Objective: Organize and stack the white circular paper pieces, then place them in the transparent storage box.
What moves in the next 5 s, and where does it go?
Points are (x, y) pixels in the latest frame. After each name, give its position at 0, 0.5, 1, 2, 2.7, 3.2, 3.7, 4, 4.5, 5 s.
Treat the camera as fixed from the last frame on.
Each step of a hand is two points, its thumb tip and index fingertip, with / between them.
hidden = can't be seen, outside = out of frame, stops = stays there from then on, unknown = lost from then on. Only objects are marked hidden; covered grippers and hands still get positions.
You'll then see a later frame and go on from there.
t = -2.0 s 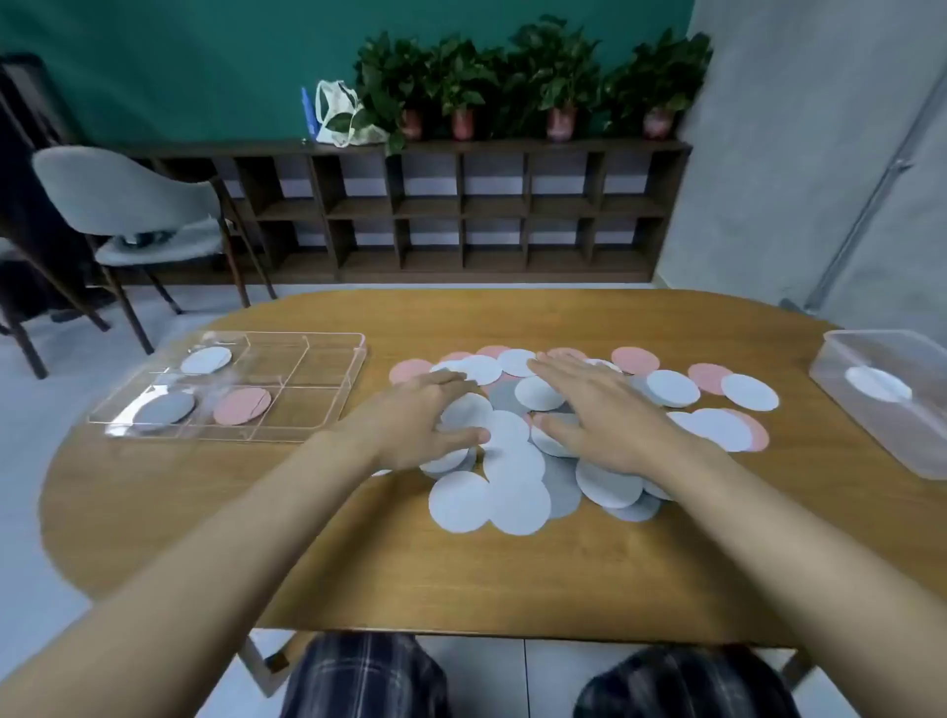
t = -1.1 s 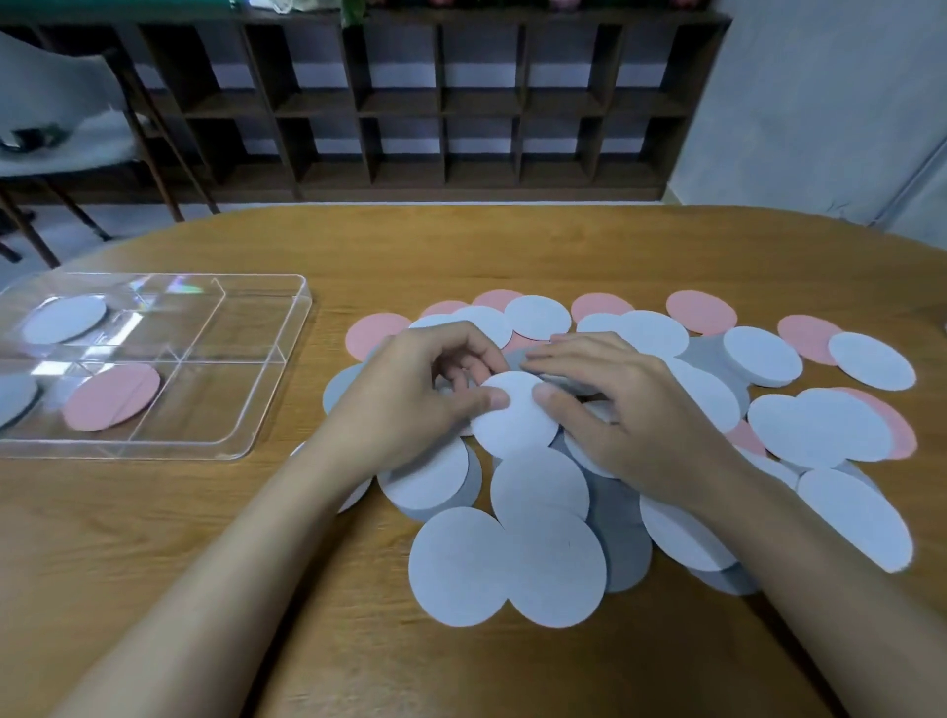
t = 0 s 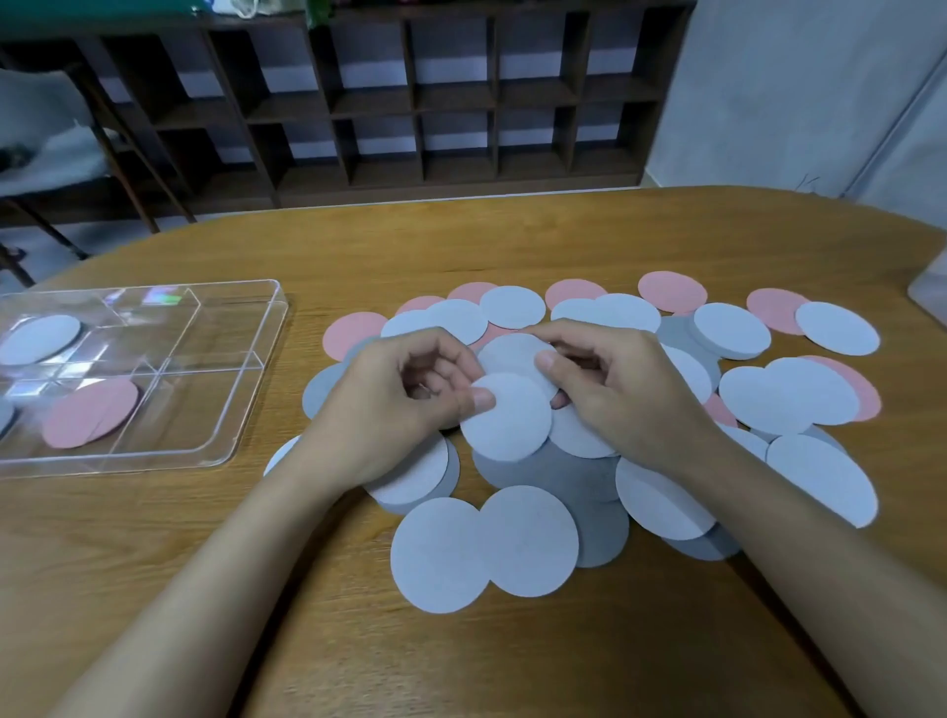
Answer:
stack of white paper circles: (516, 363) (517, 374) (524, 370) (503, 370) (520, 385) (495, 400) (465, 410) (486, 397) (501, 394) (492, 395)
white paper circle: (506, 416) (517, 374) hidden hidden hidden hidden hidden hidden hidden hidden
white paper circle: (527, 540) (527, 540) (522, 530) (503, 371) hidden hidden hidden hidden hidden hidden
white paper circle: (440, 555) (440, 555) (440, 555) (440, 555) (443, 558) (464, 497) (465, 409) hidden hidden hidden
white paper circle: (410, 468) (410, 468) (410, 468) (410, 468) (410, 468) (410, 468) (410, 468) (410, 468) (401, 458) (457, 422)
left hand: (489, 401)/(474, 386) (498, 388)/(463, 381) (528, 525)/(541, 472) (470, 372)/(445, 365) (468, 584)/(476, 498) (460, 468)/(446, 452) (438, 410)/(422, 406) (443, 430)/(424, 406) (421, 448)/(425, 405) (434, 411)/(428, 378)
right hand: (547, 354)/(516, 340) (539, 357)/(517, 346) (547, 353)/(532, 352) (543, 345)/(506, 335) (549, 375)/(523, 358) (525, 386)/(493, 371) (496, 406)/(470, 380) (514, 392)/(483, 361) (530, 387)/(496, 354) (533, 381)/(487, 347)

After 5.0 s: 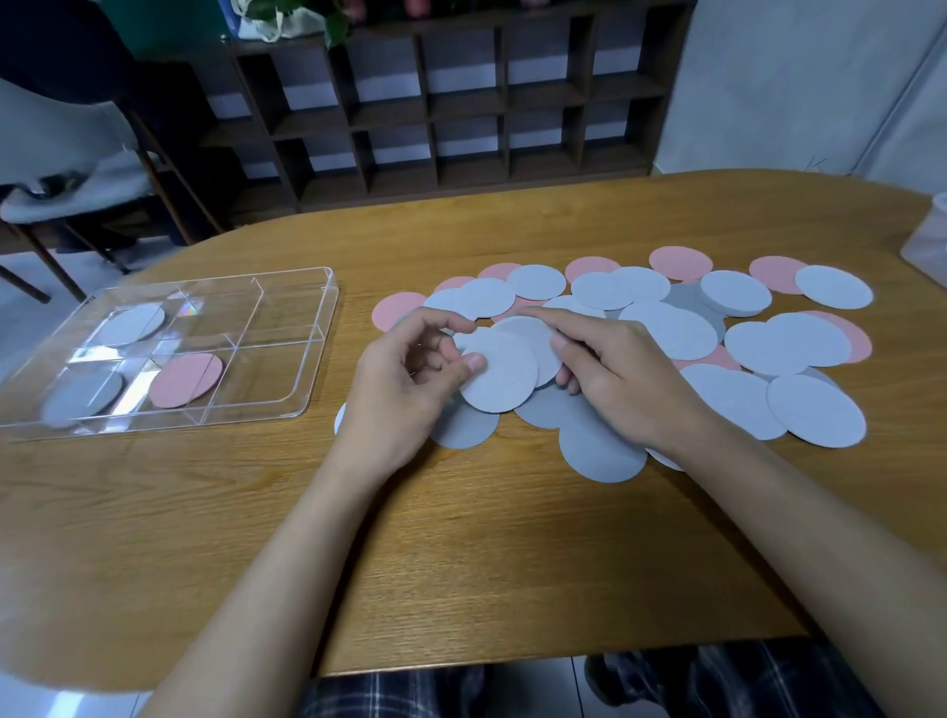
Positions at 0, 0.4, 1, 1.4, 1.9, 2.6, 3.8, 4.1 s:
stack of white paper circles: (525, 349) (508, 350) (546, 326) (554, 318) (525, 338) (556, 322) (560, 312) (562, 312)
white paper circle: (497, 370) (508, 350) hidden hidden hidden hidden hidden hidden
white paper circle: (479, 350) (481, 353) (484, 356) (482, 341) (506, 350) hidden hidden hidden
white paper circle: (450, 303) (450, 303) (450, 303) (450, 303) (450, 303) (450, 303) (491, 322) (495, 323)
left hand: (477, 363)/(471, 336) (488, 349)/(477, 345) (490, 378)/(474, 351) (453, 342)/(461, 343) (478, 347)/(477, 320) (471, 320)/(465, 285) (469, 298)/(474, 304) (474, 298)/(481, 307)
right hand: (560, 334)/(520, 308) (536, 341)/(509, 309) (575, 317)/(552, 278) (586, 307)/(561, 270) (565, 326)/(523, 293) (584, 311)/(567, 266) (589, 303)/(568, 260) (594, 302)/(572, 257)

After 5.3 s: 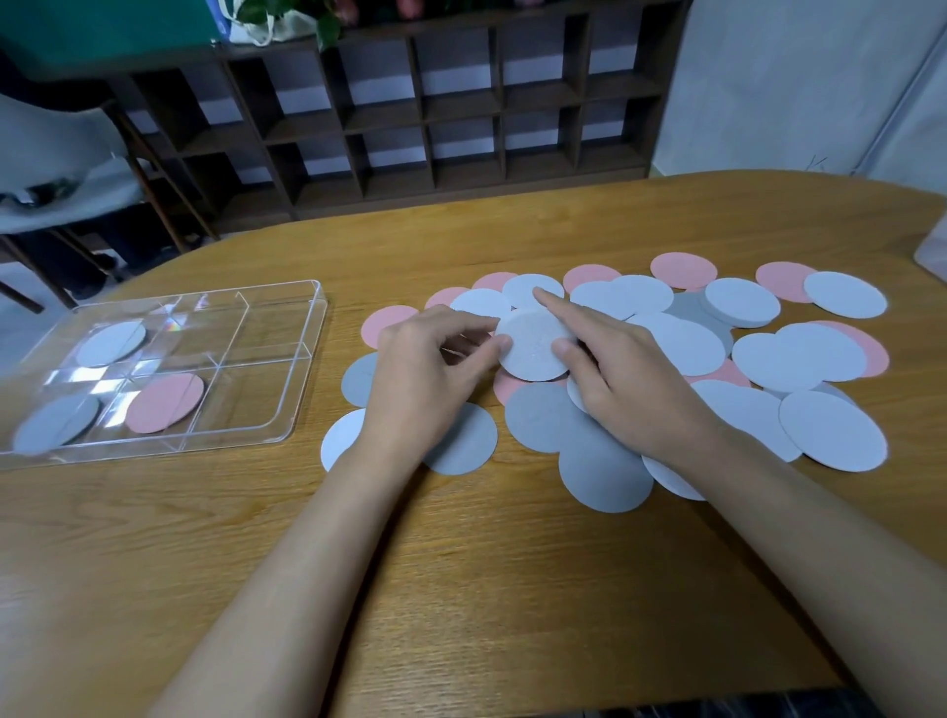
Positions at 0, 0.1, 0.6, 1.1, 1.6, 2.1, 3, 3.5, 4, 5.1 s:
stack of white paper circles: (533, 343) (531, 345) (519, 363) (524, 363) (533, 349) (560, 320) (577, 323) (588, 321) (566, 330) (619, 318)
white paper circle: (345, 441) (345, 441) (365, 443) (430, 405) (502, 362) (562, 320) hidden hidden hidden hidden
white paper circle: (481, 305) (481, 305) (481, 305) (481, 305) (481, 305) (480, 304) (478, 302) (556, 328) (566, 331) hidden
left hand: (499, 341)/(499, 329) (498, 343)/(501, 335) (401, 456)/(386, 408) (369, 415)/(378, 422) (470, 356)/(472, 361) (532, 316)/(528, 295) (461, 289)/(461, 306) (520, 303)/(527, 310) (537, 326)/(526, 321) (593, 360)/(589, 367)
right hand: (561, 339)/(538, 287) (557, 341)/(535, 288) (550, 355)/(517, 314) (554, 356)/(520, 314) (569, 336)/(530, 297) (583, 317)/(570, 270) (605, 317)/(588, 273) (614, 311)/(588, 271) (589, 328)/(571, 277) (649, 316)/(623, 268)

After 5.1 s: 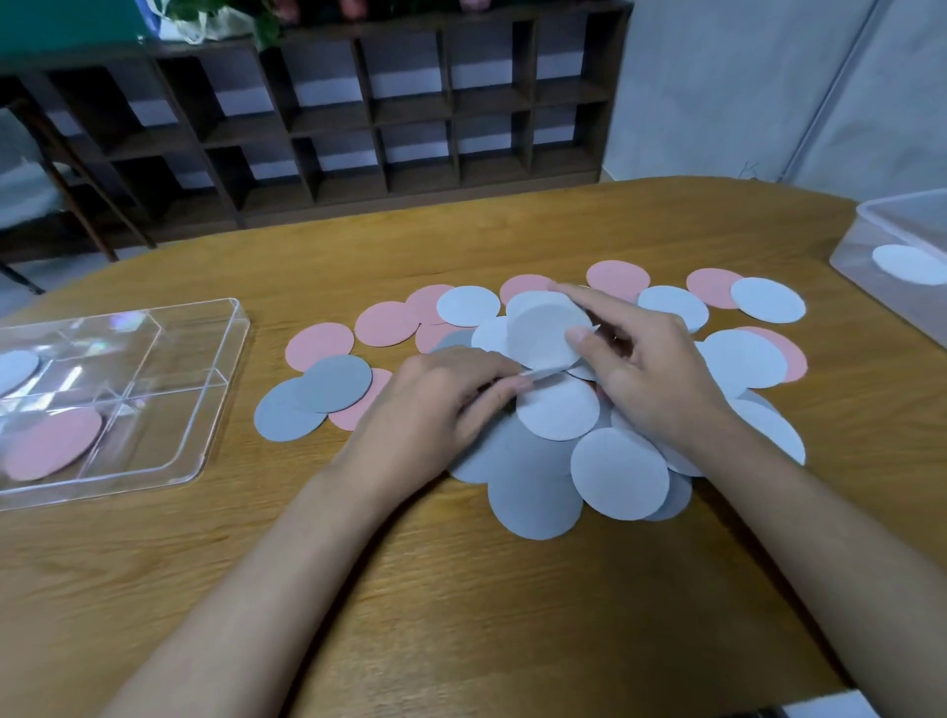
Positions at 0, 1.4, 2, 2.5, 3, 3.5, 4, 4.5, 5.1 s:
stack of white paper circles: (547, 333) (548, 327) (549, 328) (525, 349) (523, 350) (565, 315) (560, 317) (529, 333) (515, 351)
white paper circle: (558, 407) (561, 414) (533, 360) (525, 356) (523, 358) hidden hidden hidden hidden
white paper circle: (496, 338) (496, 338) (496, 338) (499, 341) (502, 345) (504, 348) (500, 341) (516, 361) (515, 359)
left hand: (520, 379)/(518, 385) (563, 452)/(550, 397) (498, 362)/(502, 362) (494, 351)/(490, 310) (494, 351)/(494, 332) (507, 379)/(493, 329) (473, 333)/(467, 343) (484, 350)/(486, 312) (481, 348)/(474, 357)
right hand: (578, 329)/(549, 282) (577, 325)/(553, 294) (577, 325)/(542, 299) (571, 332)/(528, 295) (548, 345)/(529, 314) (591, 314)/(577, 289) (586, 316)/(571, 286) (559, 336)/(525, 299) (543, 348)/(529, 295)

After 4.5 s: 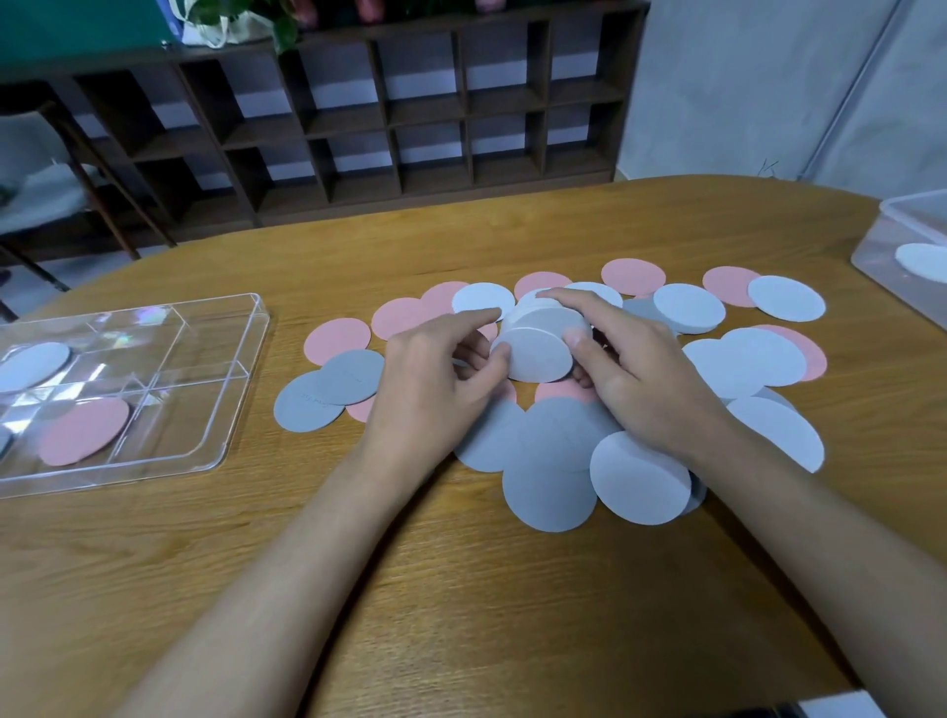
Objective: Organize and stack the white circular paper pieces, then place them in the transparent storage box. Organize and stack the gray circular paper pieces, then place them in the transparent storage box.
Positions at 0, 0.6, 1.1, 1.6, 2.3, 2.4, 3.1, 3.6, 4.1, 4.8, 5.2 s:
stack of white paper circles: (545, 329) (530, 347) (538, 351) (365, 374) outside outside (22, 354) (32, 359) stops
left hand: (499, 345)/(502, 308) (497, 343)/(489, 352) (511, 367)/(505, 339) (327, 395)/(315, 364) outside outside outside outside (205, 270)/(205, 232) (505, 290)/(495, 261) (548, 331)/(543, 284)
right hand: (575, 331)/(540, 295) (558, 344)/(544, 290) (566, 351)/(558, 323) (391, 372)/(384, 342) outside outside (11, 335)/(41, 322) (32, 307)/(42, 257) (302, 277)/(301, 238) (583, 310)/(570, 275) (581, 325)/(565, 275)

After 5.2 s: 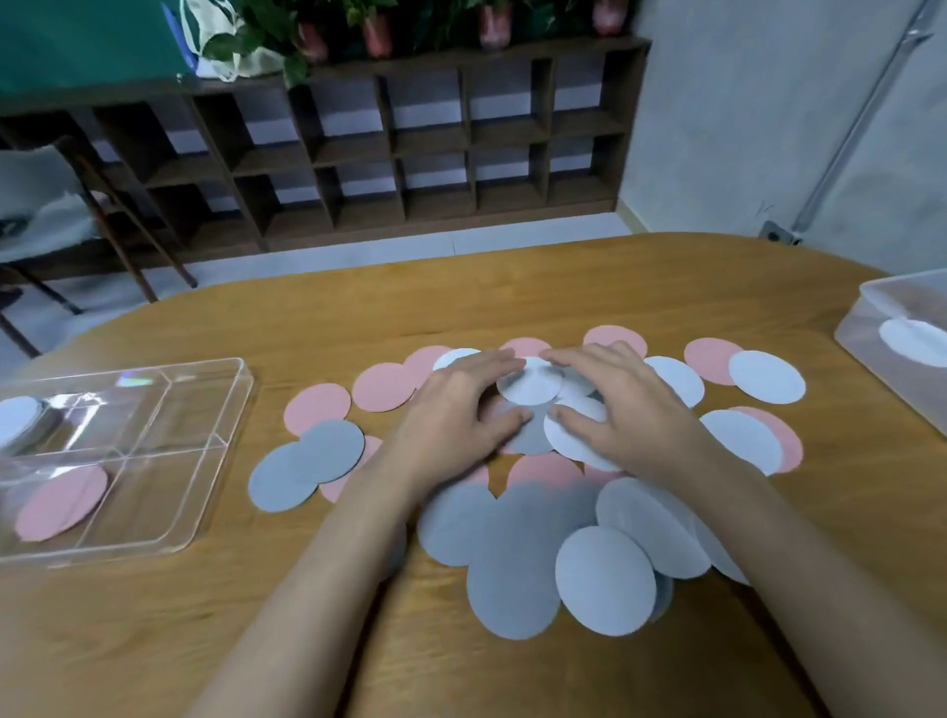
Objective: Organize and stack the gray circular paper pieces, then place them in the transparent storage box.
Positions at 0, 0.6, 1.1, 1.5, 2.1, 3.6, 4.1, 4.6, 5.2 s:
stack of white paper circles: (530, 382) (549, 385) (560, 377) (568, 369) (548, 385) (563, 383) (606, 356) (582, 365) (574, 379)
white paper circle: (457, 360) (465, 372) (472, 381) (470, 365) (548, 384) hidden hidden hidden hidden
white paper circle: (579, 431) (579, 431) (579, 431) (579, 431) (579, 431) (579, 431) (612, 439) (583, 402) (576, 384)
left hand: (524, 410)/(521, 359) (529, 382)/(520, 383) (483, 397)/(465, 368) (450, 350)/(447, 359) (526, 375)/(518, 367) (533, 379)/(530, 370) (609, 470)/(597, 415) (548, 401)/(557, 390) (542, 386)/(534, 369)
right hand: (557, 404)/(543, 353) (559, 386)/(541, 382) (587, 373)/(570, 366) (593, 368)/(576, 366) (591, 370)/(555, 362) (596, 369)/(566, 359) (639, 345)/(612, 339) (620, 358)/(589, 355) (598, 375)/(574, 363)

